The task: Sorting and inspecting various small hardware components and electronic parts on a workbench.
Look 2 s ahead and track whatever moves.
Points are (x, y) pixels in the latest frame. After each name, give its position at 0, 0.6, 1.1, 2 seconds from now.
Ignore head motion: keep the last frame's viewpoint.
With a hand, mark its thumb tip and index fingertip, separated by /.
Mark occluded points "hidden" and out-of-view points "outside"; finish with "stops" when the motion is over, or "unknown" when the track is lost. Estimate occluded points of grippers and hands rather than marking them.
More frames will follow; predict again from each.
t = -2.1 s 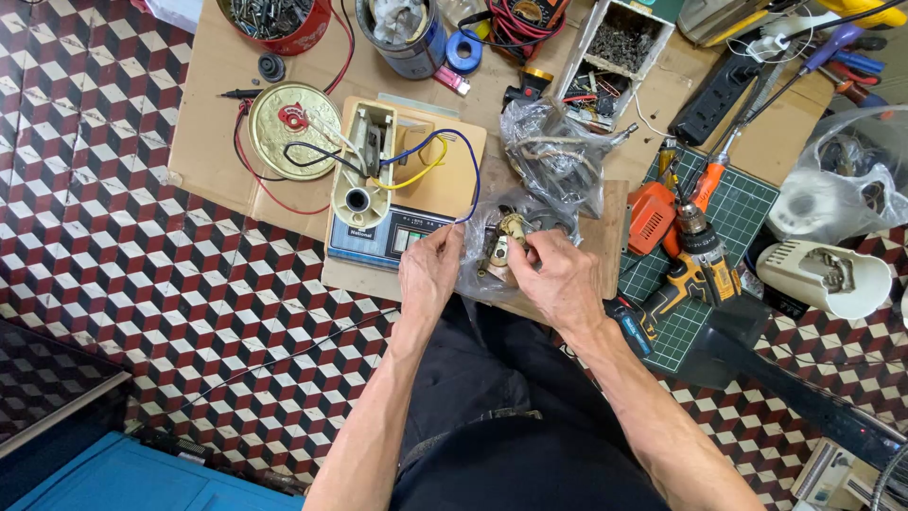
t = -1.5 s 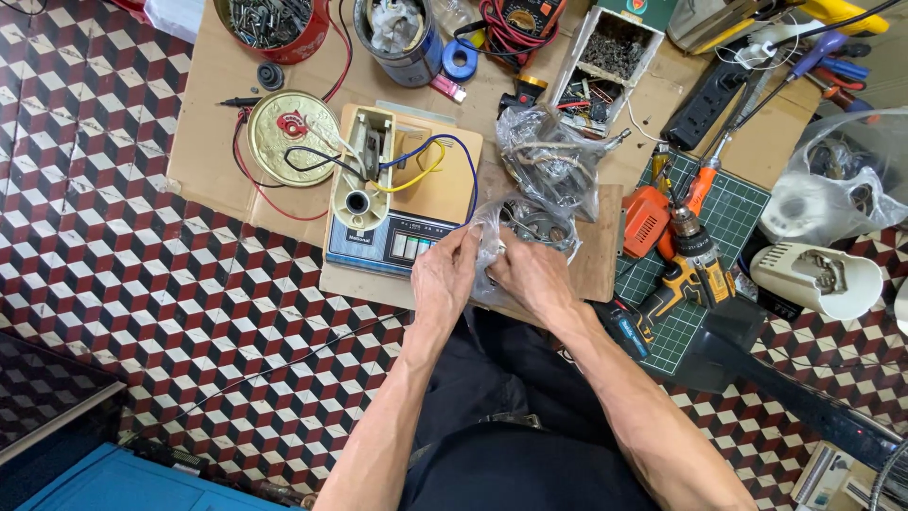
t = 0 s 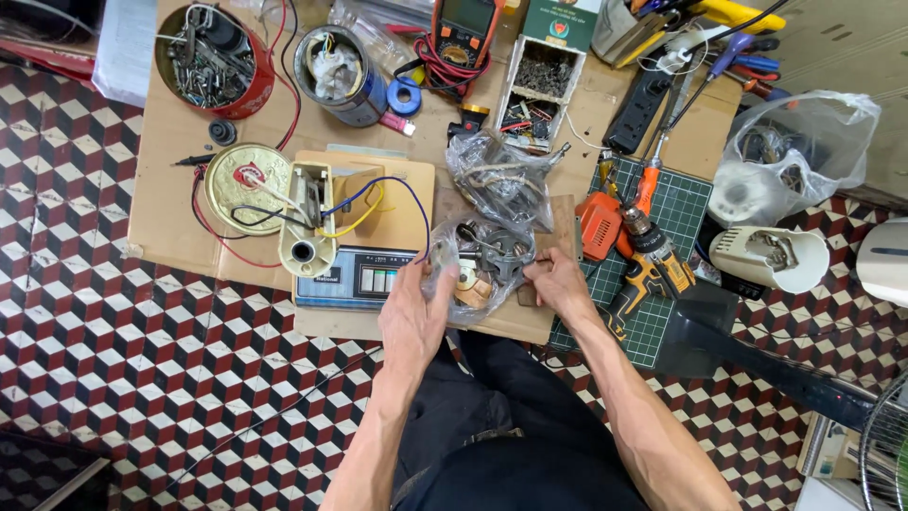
small clear bag of round mechanical parts: (482, 265) (486, 270) (486, 274) (649, 305)
left hand: (451, 271)/(427, 252) (421, 290)/(411, 285) (436, 299)/(427, 299) (688, 376)/(709, 339)
right hand: (528, 268)/(532, 261) (551, 270)/(545, 263) (545, 250)/(556, 261) (685, 336)/(684, 314)

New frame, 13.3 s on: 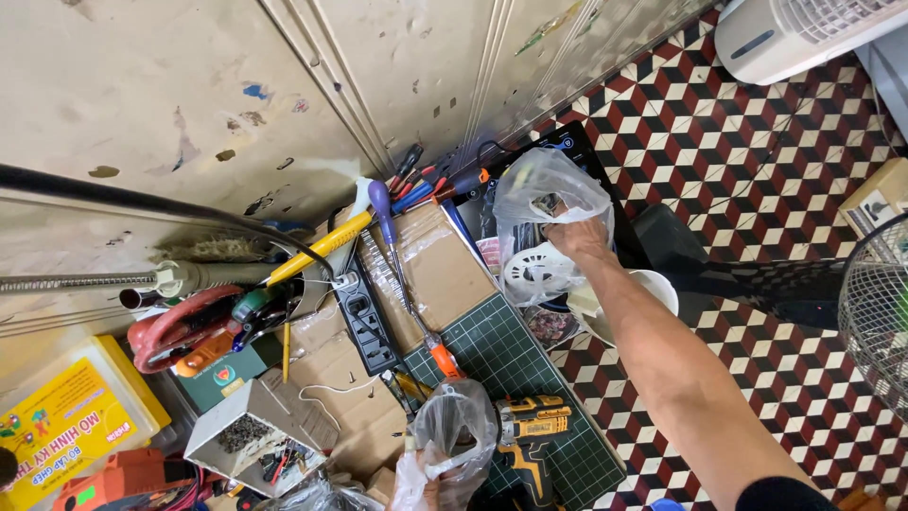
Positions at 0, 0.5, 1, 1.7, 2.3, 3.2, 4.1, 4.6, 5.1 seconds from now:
small clear bag of round mechanical parts: hidden hidden (505, 385) (573, 226) (572, 310) hidden hidden hidden hidden
large translucent plastic bag of parts: (550, 220) (543, 219) (552, 221) (563, 206) (540, 219) stops
small metal shaft: hidden hidden hidden hidden (552, 400) outside outside outside outside
right hand: (547, 228)/(555, 214) (544, 225)/(554, 211) (558, 280)/(542, 267) (580, 312)/(570, 285) (592, 412)/(566, 379) outside outside outside outside

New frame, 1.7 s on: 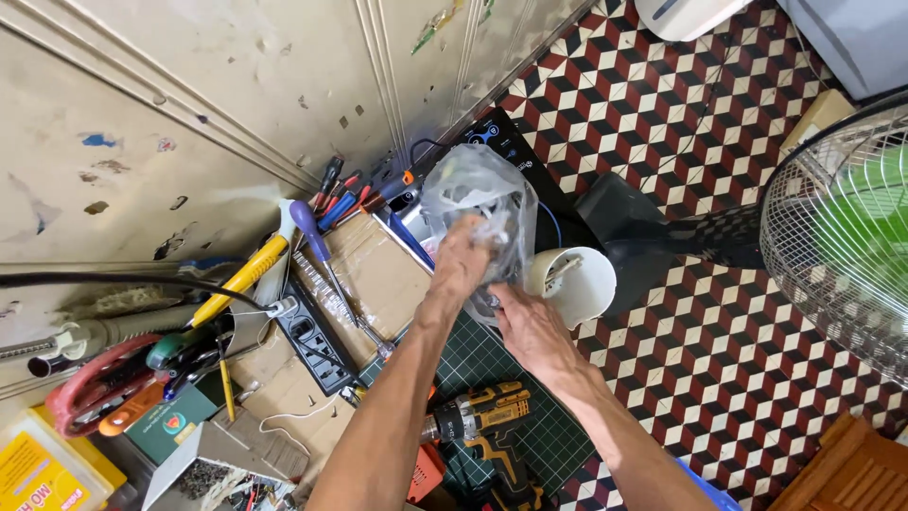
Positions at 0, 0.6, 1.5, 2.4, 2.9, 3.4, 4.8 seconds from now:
small clear bag of round mechanical parts: (491, 231) (436, 326) hidden hidden hidden hidden hidden
large translucent plastic bag of parts: (480, 213) (459, 229) stops
small metal shaft: hidden (436, 416) outside outside outside outside outside
left hand: (487, 234)/(488, 223) (399, 455)/(418, 410) outside outside outside outside outside
right hand: (508, 316)/(495, 290) (468, 424)/(448, 393) outside outside outside outside outside

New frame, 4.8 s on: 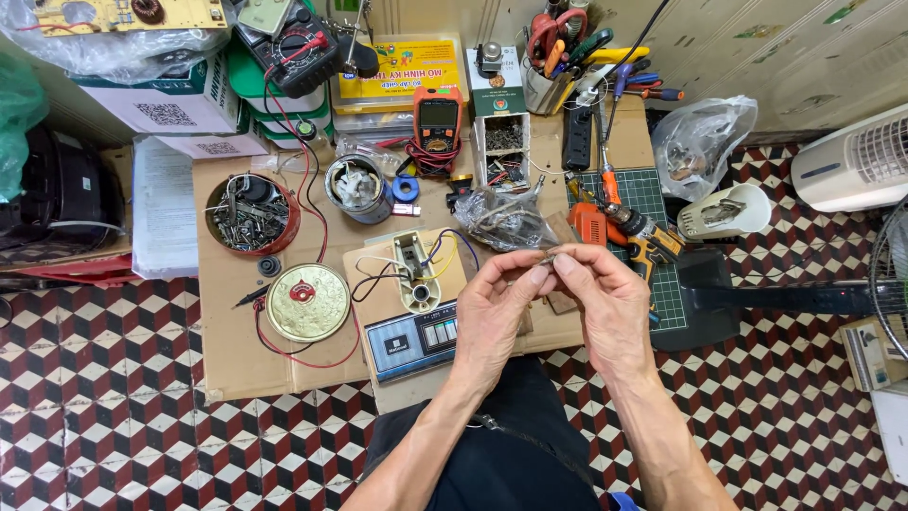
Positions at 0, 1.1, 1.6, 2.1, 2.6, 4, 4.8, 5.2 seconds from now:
large translucent plastic bag of parts: (699, 145) (699, 145) (674, 159) (678, 167) stops
left hand: (538, 274)/(539, 258) (532, 250)/(540, 250) (545, 262)/(540, 263) (557, 230)/(563, 237) (368, 382)/(379, 363) (389, 405)/(382, 390) (473, 381)/(472, 371) (473, 368)/(474, 363)
right hand: (564, 263)/(553, 253) (731, 181)/(722, 179) (702, 179)/(696, 177) (632, 170)/(620, 174) (457, 326)/(448, 310) (422, 329)/(420, 285) (396, 330)/(387, 329) (432, 310)/(431, 290)

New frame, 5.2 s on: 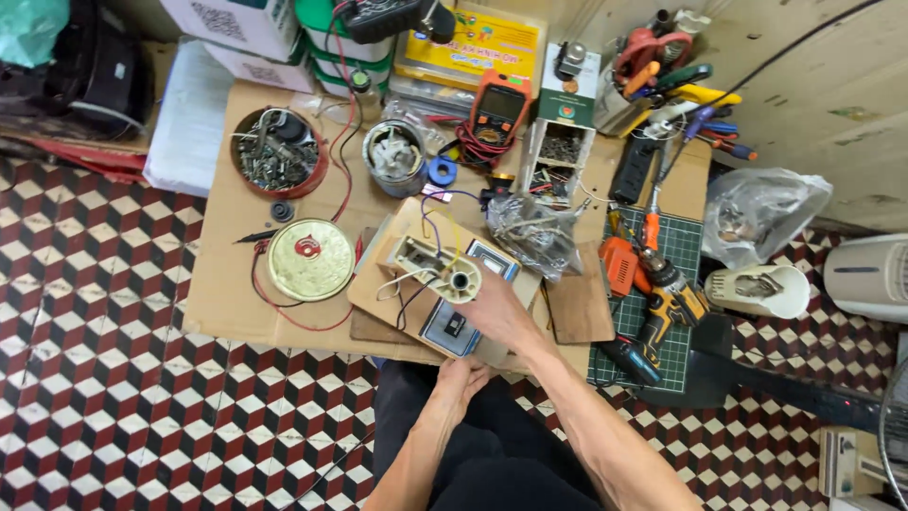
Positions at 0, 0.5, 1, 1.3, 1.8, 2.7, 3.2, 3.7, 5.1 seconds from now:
small metal shaft: hidden hidden hidden hidden hidden (584, 297) (588, 262) (574, 233) (568, 232)
beige fan base with blue button panel and wires: (444, 281) (449, 272) (449, 275) (449, 283) (459, 264) stops
clear bag of metal rods and linkages: (535, 233) (537, 225) (599, 227) (614, 288) (575, 286) (676, 254) stops
small brown wooden board: (579, 298) (579, 298) (579, 298) (579, 298) (579, 298) (579, 298) (579, 298) (579, 298) (575, 372)
orange-handled needle-nose pliers: hidden hidden hidden hidden hidden hidden hidden (640, 285) (669, 174)
left hand: (473, 358)/(475, 352) (463, 340)/(462, 336) (470, 335)/(475, 339) (469, 327)/(475, 333) (501, 362)/(506, 368) (586, 307)/(595, 293) (600, 268)/(599, 258) (589, 238)/(587, 227) (581, 237)/(580, 230)
right hand: (454, 289)/(458, 268) (565, 204)/(564, 210) (635, 230)/(635, 241) (648, 290)/(645, 301) (574, 303)/(573, 302) (549, 332)/(553, 324) (548, 333)/(548, 331) (625, 307)/(610, 308) (603, 380)/(602, 369)

